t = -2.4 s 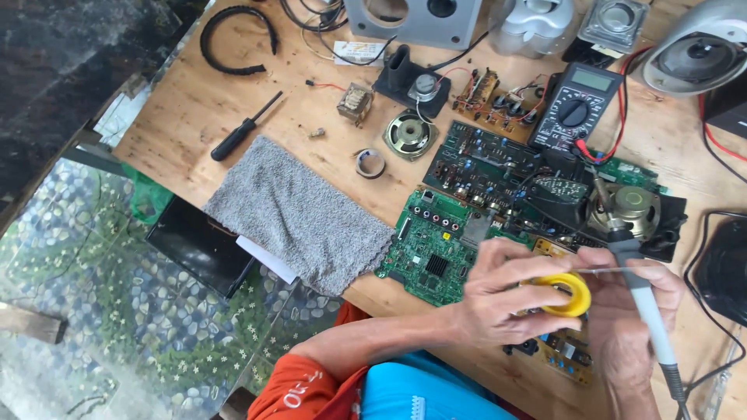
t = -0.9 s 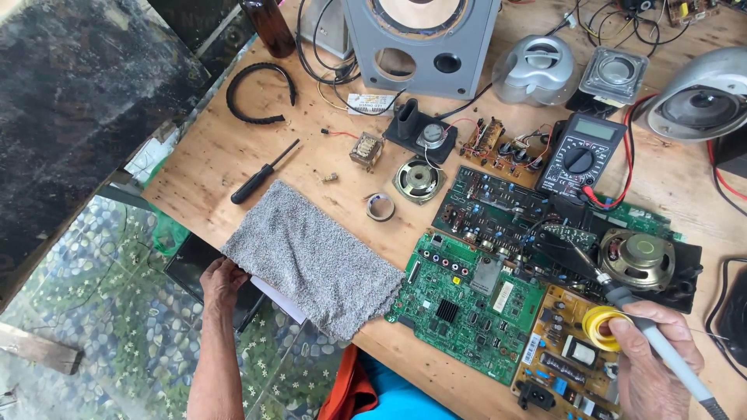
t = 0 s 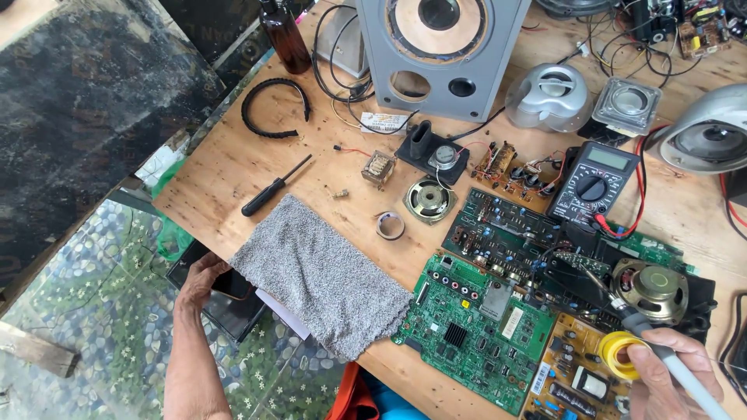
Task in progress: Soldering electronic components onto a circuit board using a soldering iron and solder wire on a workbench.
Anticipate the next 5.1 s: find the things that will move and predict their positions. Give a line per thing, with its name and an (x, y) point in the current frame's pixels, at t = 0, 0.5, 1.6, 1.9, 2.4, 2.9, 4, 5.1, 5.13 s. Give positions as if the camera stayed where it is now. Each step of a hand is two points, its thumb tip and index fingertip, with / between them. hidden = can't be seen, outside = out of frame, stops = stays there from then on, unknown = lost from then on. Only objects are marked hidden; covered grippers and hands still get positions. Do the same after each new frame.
yellow solder wire spool: (623, 355) (627, 350) (623, 358) (622, 358) (626, 359) (625, 359) (631, 362) stops
grey soldering iron: (658, 348) (656, 336) (650, 342) (651, 343) (653, 342) (651, 342) (656, 343) (681, 370) (681, 369)
smartphone in an orange case: (231, 282) (202, 301) (156, 294) (155, 290) (167, 289) (171, 291) (216, 289) hidden hidden
left hand: (232, 265)/(231, 255) (198, 308)/(193, 301) (123, 292)/(165, 270) (126, 290)/(162, 265) (129, 296)/(179, 258) (132, 294)/(186, 260) (197, 270)/(208, 272) (283, 211)/(274, 219) (286, 215)/(276, 222)
right hand: (636, 339)/(649, 330) (637, 333)/(651, 324) (632, 343)/(644, 333) (633, 343)/(645, 334) (635, 346)/(647, 335) (632, 346)/(645, 336) (638, 352)/(651, 341) (651, 360)/(664, 348) (650, 359)/(663, 347)

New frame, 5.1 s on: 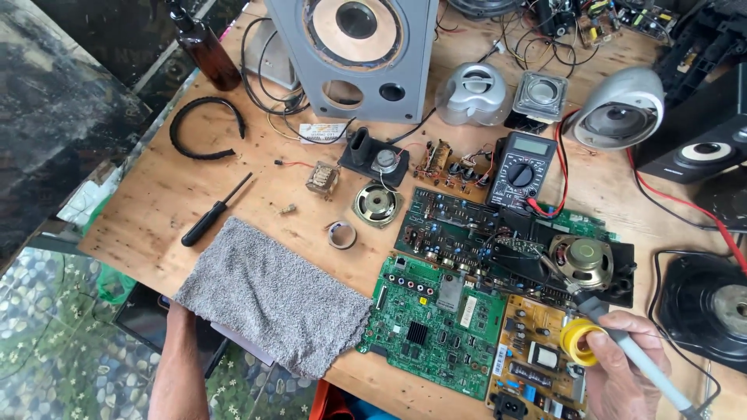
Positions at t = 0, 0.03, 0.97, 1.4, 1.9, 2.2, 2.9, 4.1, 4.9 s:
left hand: (233, 236)/(225, 245) (237, 240)/(228, 249) (208, 264)/(198, 264) (185, 271)/(174, 267) (162, 291)/(163, 286) (199, 290)/(183, 282) (169, 274)/(163, 280) (169, 274)/(164, 290) (171, 269)/(161, 278)
right hand: (595, 333)/(605, 320) (595, 332)/(604, 319) (602, 338)/(608, 326) (606, 333)/(617, 330) (602, 337)/(612, 327) (602, 341)/(612, 328) (597, 334)/(606, 326) (602, 333)/(611, 322) (602, 333)/(613, 323)

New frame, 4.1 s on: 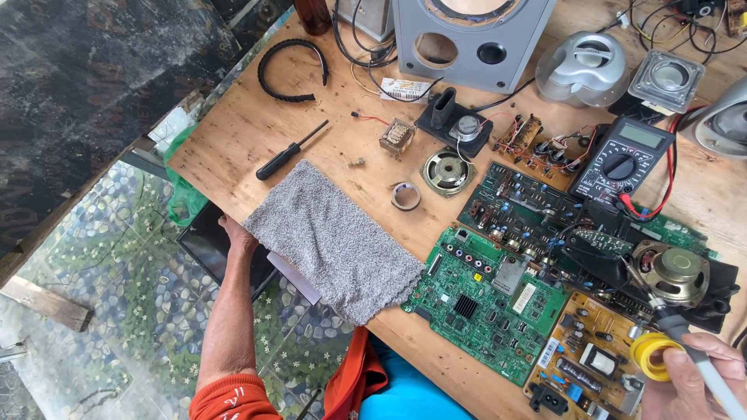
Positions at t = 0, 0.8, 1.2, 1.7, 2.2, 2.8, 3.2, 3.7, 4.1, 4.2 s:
left hand: (236, 201)/(229, 215) (239, 196)/(229, 203) (241, 196)/(229, 200) (249, 196)/(234, 197) (257, 196)/(242, 192) (263, 191)/(248, 183) (267, 194)/(252, 183) (262, 201)/(248, 186) (238, 207)/(237, 202) (228, 210)/(228, 204)

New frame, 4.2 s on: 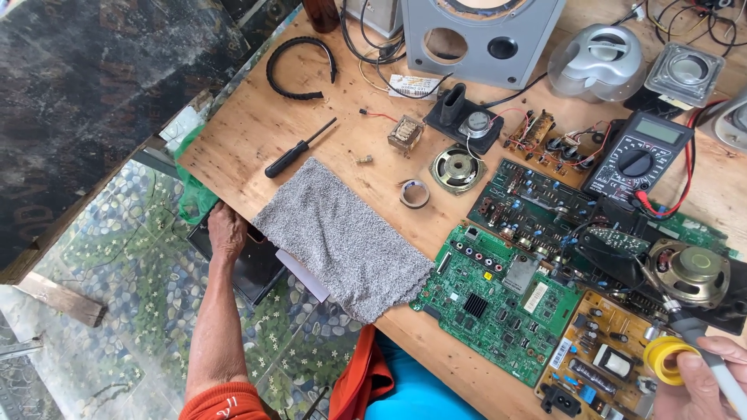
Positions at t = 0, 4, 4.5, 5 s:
yellow solder wire spool: (670, 359) (705, 375) (718, 392) (705, 385)
grey soldering iron: (706, 355) hidden outside outside
left hand: (238, 206)/(238, 201) (698, 365)/(729, 346) (702, 394)/(733, 378) (701, 393)/(720, 366)

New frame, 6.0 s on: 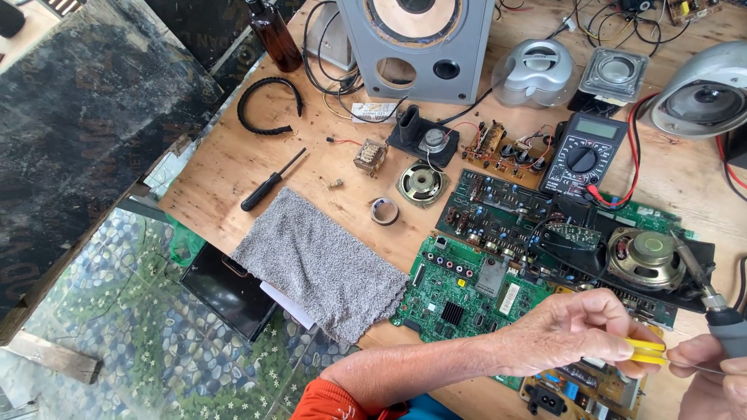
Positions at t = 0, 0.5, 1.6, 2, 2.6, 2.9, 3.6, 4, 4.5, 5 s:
yellow solder wire spool: (645, 351) (644, 353) (629, 347) (630, 353) (612, 327) (545, 254) (593, 337) (599, 338) (599, 333) (591, 342)
grey soldering iron: (728, 330) (721, 326) (703, 328) (711, 349) outside outside (663, 366) (666, 365) (660, 347) (697, 356)
left hand: (625, 350)/(616, 343) (623, 349)/(610, 346) (620, 334)/(616, 336) (624, 340)/(619, 344) (607, 316)/(598, 318) (532, 248)/(527, 251) (580, 322)/(572, 326) (587, 324)/(585, 328) (600, 332)/(608, 318) (586, 327)/(593, 318)
right hand: (735, 381)/(726, 361) (730, 374)/(720, 358) (704, 359)/(696, 351) (706, 368)/(697, 359) outside/(731, 368) (735, 343)/outside (590, 356)/(629, 339) (589, 353)/(633, 337) (586, 339)/(627, 320) (633, 338)/(671, 330)

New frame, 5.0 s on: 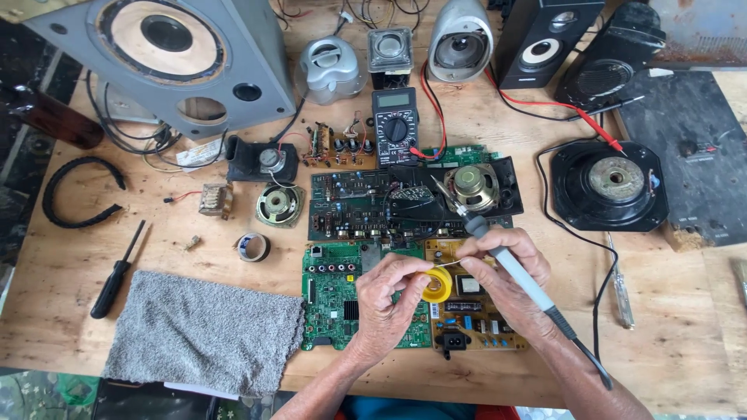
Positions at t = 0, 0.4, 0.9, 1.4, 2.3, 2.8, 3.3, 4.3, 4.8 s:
yellow solder wire spool: (435, 285) (436, 291) (439, 291) (444, 296) (392, 226) (388, 214) (374, 210) (366, 209) (365, 208)
grey soldering iron: (504, 257) (501, 261) (501, 259) (507, 264) (542, 235) (515, 237) (512, 236) (489, 234) (484, 235)
left hand: (428, 275)/(430, 264) (428, 282)/(433, 270) (432, 282)/(438, 271) (437, 288)/(444, 274) (382, 223)/(394, 215) (384, 214)/(394, 210) (373, 215)/(386, 209) (367, 213)/(378, 208) (367, 213)/(377, 209)
right hand: (465, 264)/(480, 245) (463, 267)/(480, 250) (464, 269)/(480, 251) (469, 261)/(486, 257) (530, 231)/(514, 214) (502, 234)/(489, 213) (499, 236)/(484, 216) (471, 230)/(465, 215) (464, 232)/(458, 218)

